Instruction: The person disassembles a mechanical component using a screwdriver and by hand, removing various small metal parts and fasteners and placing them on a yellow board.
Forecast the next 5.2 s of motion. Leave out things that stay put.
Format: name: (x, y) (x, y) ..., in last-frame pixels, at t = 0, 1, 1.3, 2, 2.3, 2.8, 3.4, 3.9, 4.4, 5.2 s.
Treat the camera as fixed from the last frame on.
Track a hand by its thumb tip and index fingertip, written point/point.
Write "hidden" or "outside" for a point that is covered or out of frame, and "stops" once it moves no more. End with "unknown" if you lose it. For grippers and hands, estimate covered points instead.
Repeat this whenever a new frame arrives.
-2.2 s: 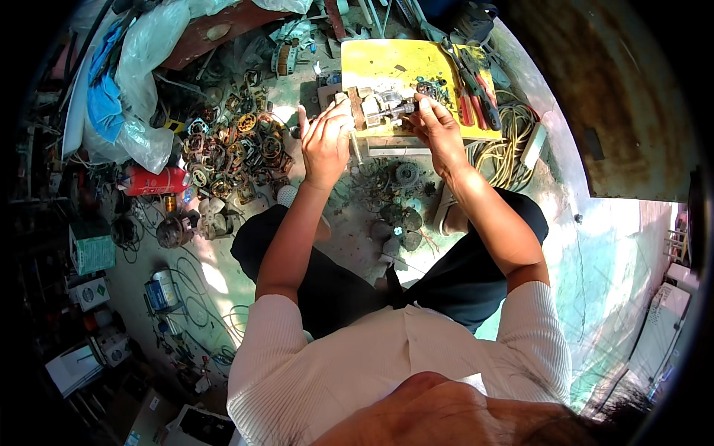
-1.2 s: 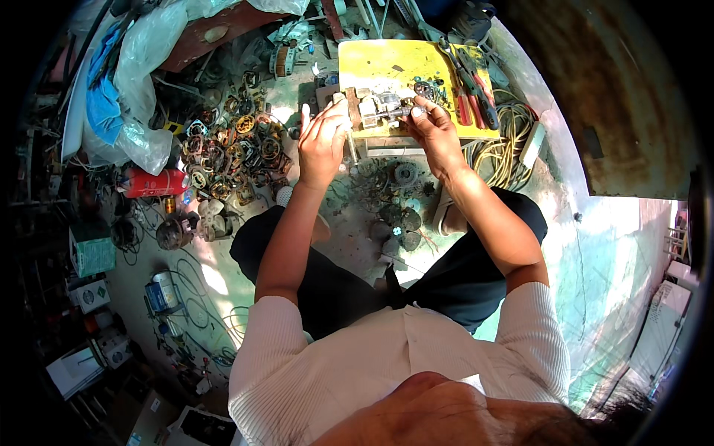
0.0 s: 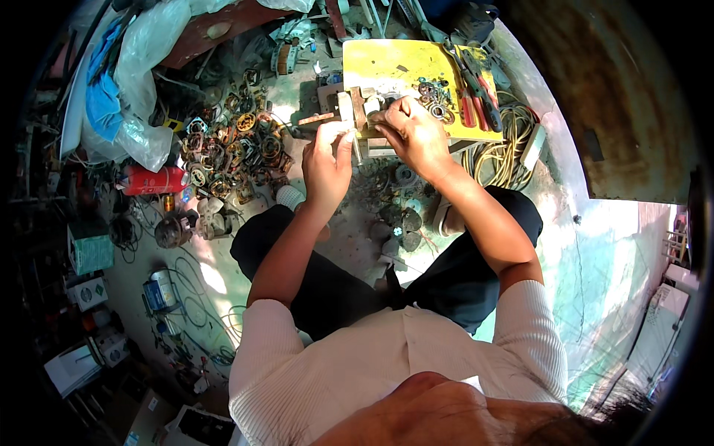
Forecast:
thin metal screw: hidden (366, 130) (367, 130) (370, 131) (370, 132) (373, 136) (374, 141) (377, 141) hidden hidden
left hand: (350, 134)/(345, 127) (357, 135)/(357, 130) (357, 135)/(356, 130) (359, 136)/(356, 129) (359, 137)/(358, 131) (361, 138)/(361, 132) (365, 142)/(363, 136) (367, 142)/(365, 136) (329, 119)/(320, 106) (339, 123)/(336, 121)
right hand: (383, 128)/(386, 120) (382, 136)/(383, 126) (383, 135)/(385, 125) (384, 135)/(386, 127) (383, 136)/(386, 128) (383, 141)/(387, 135) (383, 147)/(392, 143) (385, 145)/(394, 141) (426, 100)/(437, 97) (395, 99)/(403, 97)

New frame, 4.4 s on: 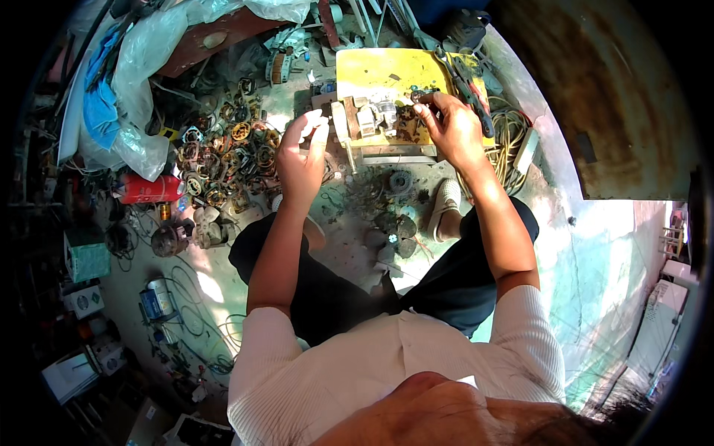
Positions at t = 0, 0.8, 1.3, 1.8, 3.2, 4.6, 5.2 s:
metal fan motor with shaft and gearbox: (359, 118) (359, 118) (347, 124) (328, 118) (285, 127) (296, 136) (301, 137)
black-handled screwdriver: hidden hidden (397, 115) (392, 133) (394, 139) (364, 133) (366, 138)
left hand: (322, 128)/(314, 115) (332, 132)/(330, 130) (327, 120)/(326, 130) (293, 120)/(313, 111) (258, 122)/(304, 110) (276, 129)/(295, 108) (287, 133)/(299, 113)
right hand: (417, 108)/(428, 104) (387, 107)/(395, 106) (376, 117)/(384, 117) (354, 149)/(371, 118) (376, 117)/(369, 120) (366, 136)/(365, 137) (375, 128)/(361, 148)

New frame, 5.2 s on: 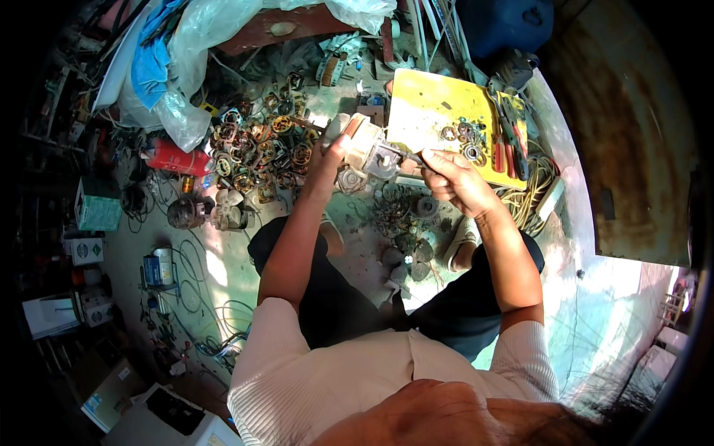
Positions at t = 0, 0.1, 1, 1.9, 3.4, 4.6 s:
metal fan motor with shaft and gearbox: (364, 146) (365, 146) (375, 152) (374, 152) (391, 135) (390, 131)
black-handled screwdriver: (416, 159) (422, 164) (424, 169) (415, 164) (438, 120) (438, 113)
left hand: (341, 137)/(353, 120) (346, 139)/(354, 121) (361, 141)/(363, 126) (360, 138)/(366, 128) (357, 118)/(381, 120) (360, 116)/(385, 116)
right hand: (427, 152)/(409, 168) (429, 151)/(407, 170) (424, 158)/(421, 182) (413, 166)/(427, 171) (451, 117)/(454, 97) (451, 113)/(458, 94)

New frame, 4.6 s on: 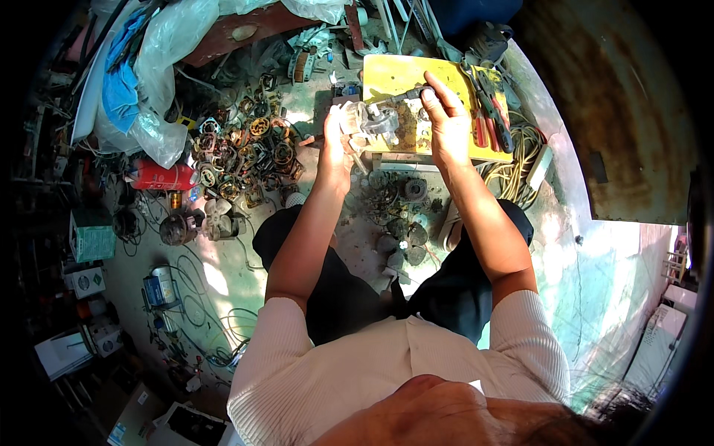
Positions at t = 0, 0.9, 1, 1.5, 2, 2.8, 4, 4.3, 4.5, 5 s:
black-handled screwdriver: (411, 95) (411, 91) (412, 97) (411, 92) (410, 92) (413, 95) (412, 93) (413, 94) (416, 94) (435, 105)
left hand: (331, 109)/(358, 105) (335, 108)/(359, 108) (335, 107)/(360, 108) (331, 108)/(356, 106) (329, 107)/(355, 105) (333, 110)/(356, 107) (330, 110)/(354, 108) (334, 110)/(357, 111) (337, 111)/(359, 110) (345, 113)/(359, 116)
right hand: (424, 93)/(429, 73) (424, 89)/(424, 73) (425, 89)/(427, 74) (427, 88)/(430, 70) (420, 93)/(421, 74) (426, 91)/(428, 74) (422, 92)/(426, 74) (427, 91)/(429, 73) (432, 90)/(430, 72) (431, 83)/(422, 90)

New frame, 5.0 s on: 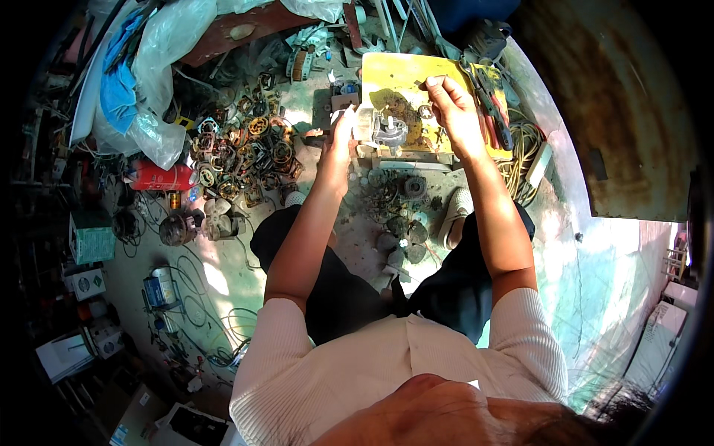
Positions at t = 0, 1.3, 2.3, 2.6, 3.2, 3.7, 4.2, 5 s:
metal fan motor with shaft and gearbox: (373, 126) (376, 133) (375, 133) (371, 131) (342, 119) (343, 120) (342, 120) (344, 128)
black-handled screwdriver: (434, 103) (418, 122) (416, 123) (433, 113) (408, 125) (395, 115) (394, 118) (386, 153)
left hand: (344, 112)/(357, 115) (361, 119)/(363, 121) (361, 120)/(361, 121) (340, 111)/(362, 115) (302, 111)/(345, 111) (304, 107)/(341, 104) (304, 107)/(341, 103) (319, 110)/(327, 107)
right hand: (430, 81)/(420, 88) (395, 124)/(395, 130) (393, 130)/(393, 132) (415, 119)/(423, 116) (417, 103)/(414, 104) (405, 113)/(401, 104) (402, 117)/(399, 108) (388, 154)/(379, 159)

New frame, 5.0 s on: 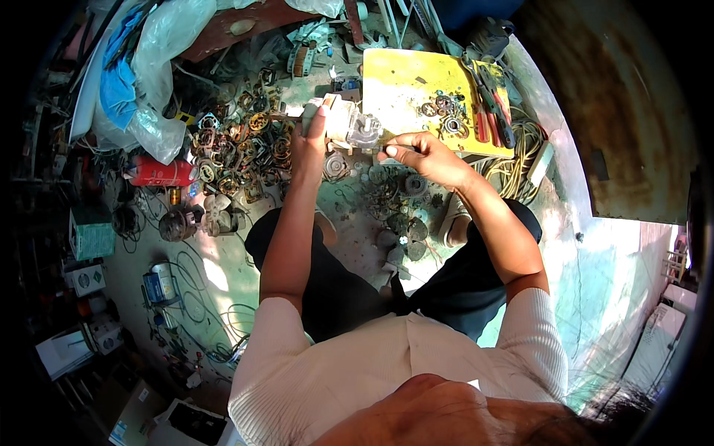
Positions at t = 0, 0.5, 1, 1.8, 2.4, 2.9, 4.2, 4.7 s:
metal fan motor with shaft and gearbox: (344, 124) (345, 122) (357, 124) (358, 121) (360, 120) (361, 120) (366, 119) (368, 120)
black-handled screwdriver: (386, 149) (389, 137) (397, 107) (397, 98) (400, 97) (402, 97) (406, 95) (410, 94)
left hand: (319, 106)/(327, 103) (312, 106)/(332, 106) (319, 110)/(355, 113) (320, 109)/(360, 112) (322, 110)/(362, 112) (322, 108)/(363, 111) (327, 106)/(364, 104) (331, 105)/(363, 102)
right hand: (388, 151)/(380, 155) (398, 127)/(409, 126) (399, 115)/(399, 91) (405, 98)/(400, 78) (410, 94)/(406, 74) (411, 97)/(406, 79) (415, 94)/(414, 69) (415, 95)/(417, 71)

